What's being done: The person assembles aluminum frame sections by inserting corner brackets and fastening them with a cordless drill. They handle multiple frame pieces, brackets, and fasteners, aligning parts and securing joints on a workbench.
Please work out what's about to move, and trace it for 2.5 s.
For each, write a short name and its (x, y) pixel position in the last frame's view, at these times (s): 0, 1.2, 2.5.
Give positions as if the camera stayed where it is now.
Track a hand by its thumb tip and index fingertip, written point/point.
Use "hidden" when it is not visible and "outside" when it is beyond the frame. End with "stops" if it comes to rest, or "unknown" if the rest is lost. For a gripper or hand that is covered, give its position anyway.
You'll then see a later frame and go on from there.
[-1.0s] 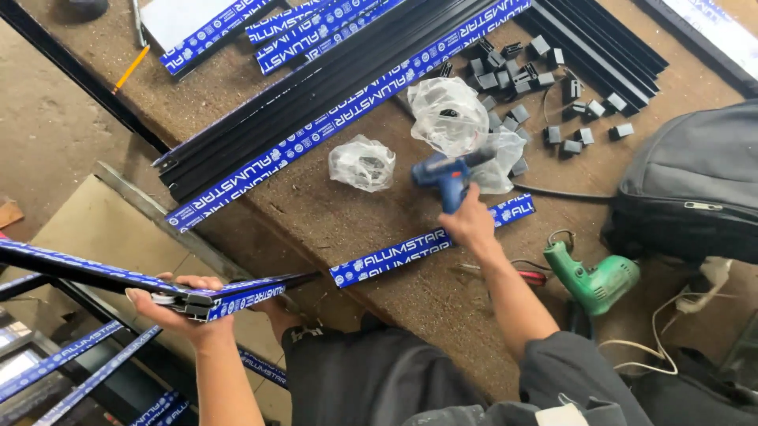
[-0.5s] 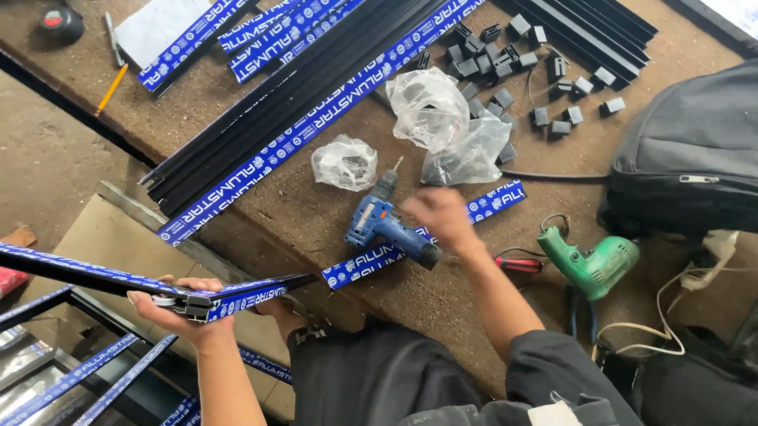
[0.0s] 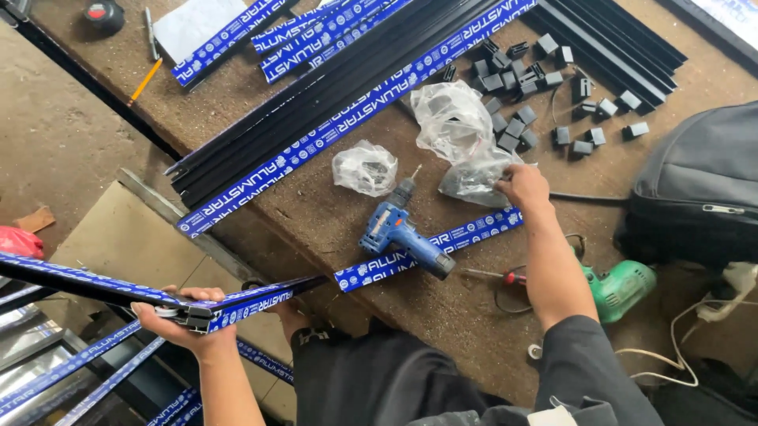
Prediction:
black aluminum frame with blue tape: (148, 298) (99, 212) (113, 223)
left hand: (137, 311)/(176, 290) (185, 249)/(211, 252) (177, 250)/(202, 254)
right hand: (500, 181)/(505, 175) (416, 221)/(433, 216) (248, 297)/(252, 292)

